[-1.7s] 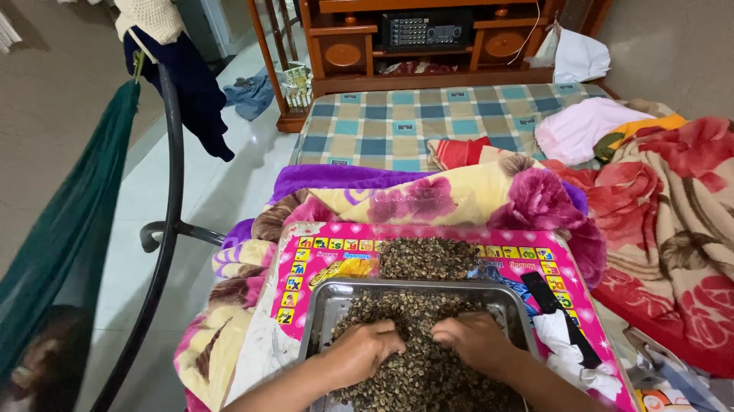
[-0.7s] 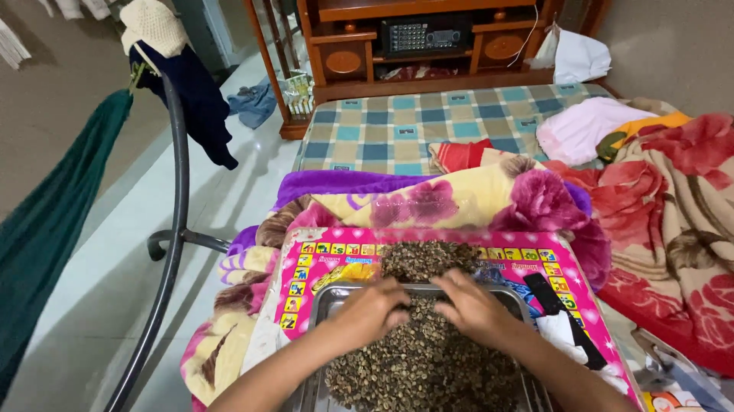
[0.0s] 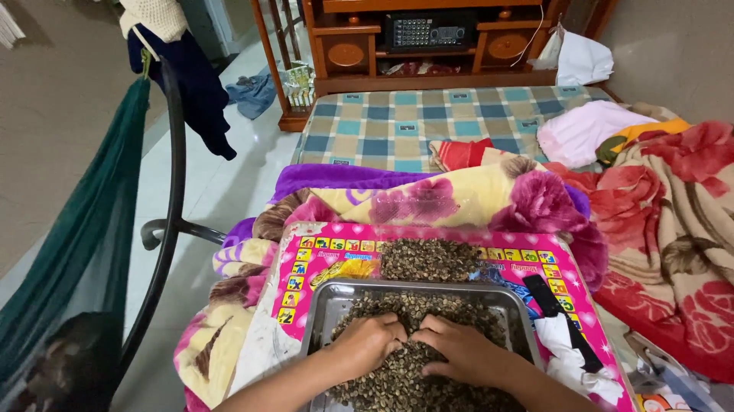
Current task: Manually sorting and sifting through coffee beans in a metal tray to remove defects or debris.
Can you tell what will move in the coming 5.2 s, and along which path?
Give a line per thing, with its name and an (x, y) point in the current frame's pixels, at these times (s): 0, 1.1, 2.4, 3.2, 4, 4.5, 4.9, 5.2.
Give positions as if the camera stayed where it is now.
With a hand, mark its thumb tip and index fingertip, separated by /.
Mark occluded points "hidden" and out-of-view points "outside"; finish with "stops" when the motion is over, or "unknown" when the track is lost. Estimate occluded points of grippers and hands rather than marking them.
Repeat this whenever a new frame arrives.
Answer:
left hand: (388, 342)/(395, 345) (397, 334)/(397, 337) (407, 343)/(400, 345) (406, 325)/(399, 321) (398, 387)/(404, 364) (386, 357)/(401, 362) (397, 312)/(392, 329) (401, 253)/(409, 256)
right hand: (430, 370)/(417, 343) (448, 340)/(417, 324) (438, 331)/(421, 314) (431, 314)/(423, 295) (437, 353)/(427, 349) (431, 353)/(426, 350) (440, 306)/(425, 302) (439, 271)/(432, 252)

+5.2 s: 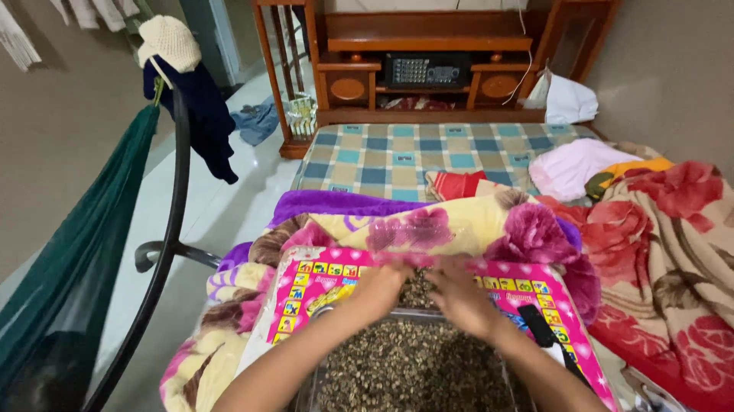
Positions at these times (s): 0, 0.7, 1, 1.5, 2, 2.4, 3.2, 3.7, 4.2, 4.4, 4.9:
left hand: (397, 279)/(406, 282) (367, 388)/(386, 388) (386, 380)/(388, 385) (392, 382)/(394, 382) (406, 335)/(390, 347) (407, 293)/(408, 290) (372, 404)/(386, 392) (392, 403)/(396, 402) (383, 405)/(401, 404) (388, 405)/(402, 404) (392, 405)/(403, 403)
right hand: (435, 298)/(428, 278) (431, 388)/(425, 381) (435, 384)/(424, 373) (449, 379)/(425, 364) (441, 376)/(423, 368) (443, 378)/(422, 368) (432, 312)/(423, 294) (427, 407)/(416, 401) (424, 398)/(423, 394) (424, 401)/(420, 394) outside/(417, 400)

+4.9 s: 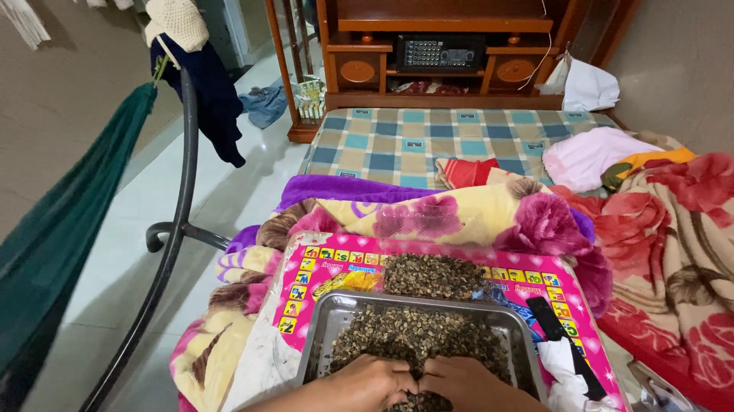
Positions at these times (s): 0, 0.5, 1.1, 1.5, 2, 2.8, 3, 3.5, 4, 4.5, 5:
left hand: (399, 394)/(410, 393) (383, 391)/(413, 395) (397, 388)/(411, 398) (379, 385)/(410, 393) (388, 382)/(410, 388) (394, 387)/(408, 390) (397, 390)/(408, 391) (409, 309)/(421, 315) (401, 332)/(405, 324) (387, 388)/(398, 381) (393, 372)/(398, 365)
right hand: (436, 406)/(424, 390) (433, 392)/(429, 388) (433, 408)/(425, 402) (435, 408)/(429, 406) (430, 399)/(427, 394) (433, 395)/(425, 389) (432, 396)/(426, 389) (444, 329)/(433, 329) (443, 324)/(435, 319) (430, 399)/(423, 389) (429, 411)/(416, 385)

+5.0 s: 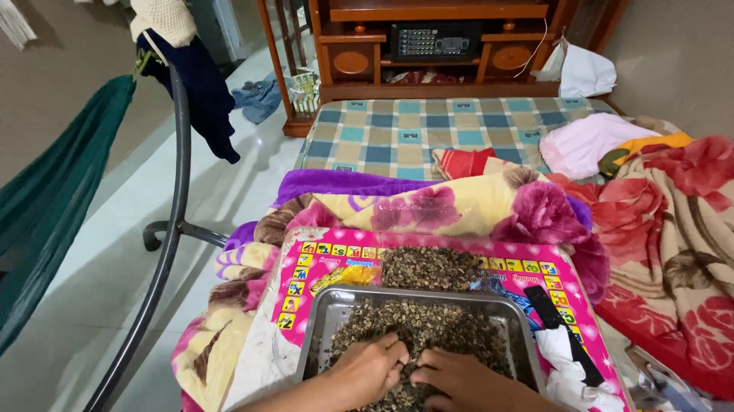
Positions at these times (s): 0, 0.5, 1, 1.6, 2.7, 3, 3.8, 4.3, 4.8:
left hand: (391, 367)/(397, 360) (389, 390)/(398, 394) (374, 374)/(403, 385) (379, 376)/(406, 382) (398, 377)/(403, 360) (385, 399)/(401, 377) (387, 387)/(394, 391) (385, 382)/(393, 389) (398, 275)/(414, 275)
right hand: (429, 405)/(415, 379) (433, 378)/(421, 368) (438, 375)/(418, 363) (444, 377)/(413, 351) (428, 387)/(422, 351) (428, 392)/(423, 376) (428, 376)/(423, 374) (429, 377)/(422, 373) (441, 278)/(430, 280)

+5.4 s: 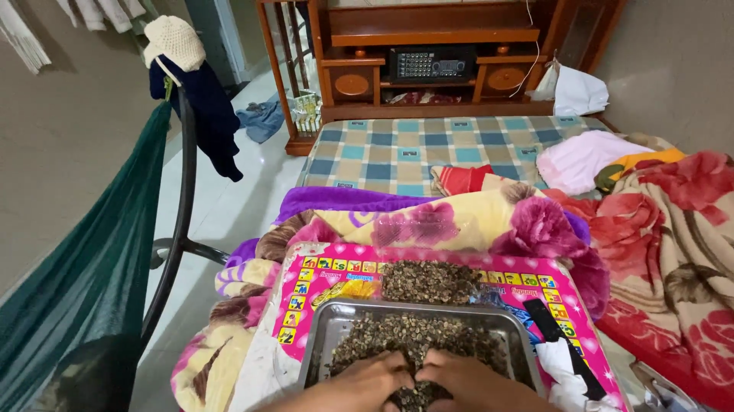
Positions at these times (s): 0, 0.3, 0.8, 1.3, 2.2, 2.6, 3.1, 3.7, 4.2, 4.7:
left hand: (392, 402)/(405, 384) (390, 395)/(399, 391) (403, 382)/(404, 386) (391, 328)/(403, 345) (368, 404)/(377, 372) (343, 402)/(365, 385) (382, 357)/(400, 369) (386, 344)/(417, 329) (416, 345)/(414, 337) (416, 349)/(407, 351)
right hand: (437, 410)/(423, 384) (430, 389)/(426, 386) (438, 379)/(423, 372) (441, 375)/(424, 368) (457, 309)/(452, 299) (491, 401)/(473, 383) (439, 363)/(431, 360) (443, 333)/(431, 320) (446, 347)/(426, 335) (452, 346)/(426, 331)

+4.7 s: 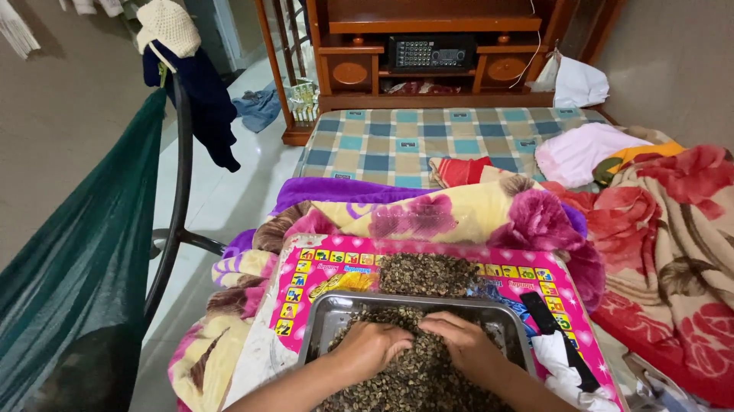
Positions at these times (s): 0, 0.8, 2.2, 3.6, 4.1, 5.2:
left hand: (413, 344)/(404, 346) (403, 351)/(413, 321) (391, 381)/(393, 389) (419, 376)/(417, 349) (394, 389)/(403, 389) (415, 378)/(418, 377)
right hand: (448, 341)/(422, 327) (434, 337)/(422, 316) (430, 392)/(423, 385) (435, 334)/(431, 329) (435, 383)/(426, 379) (436, 375)/(428, 374)

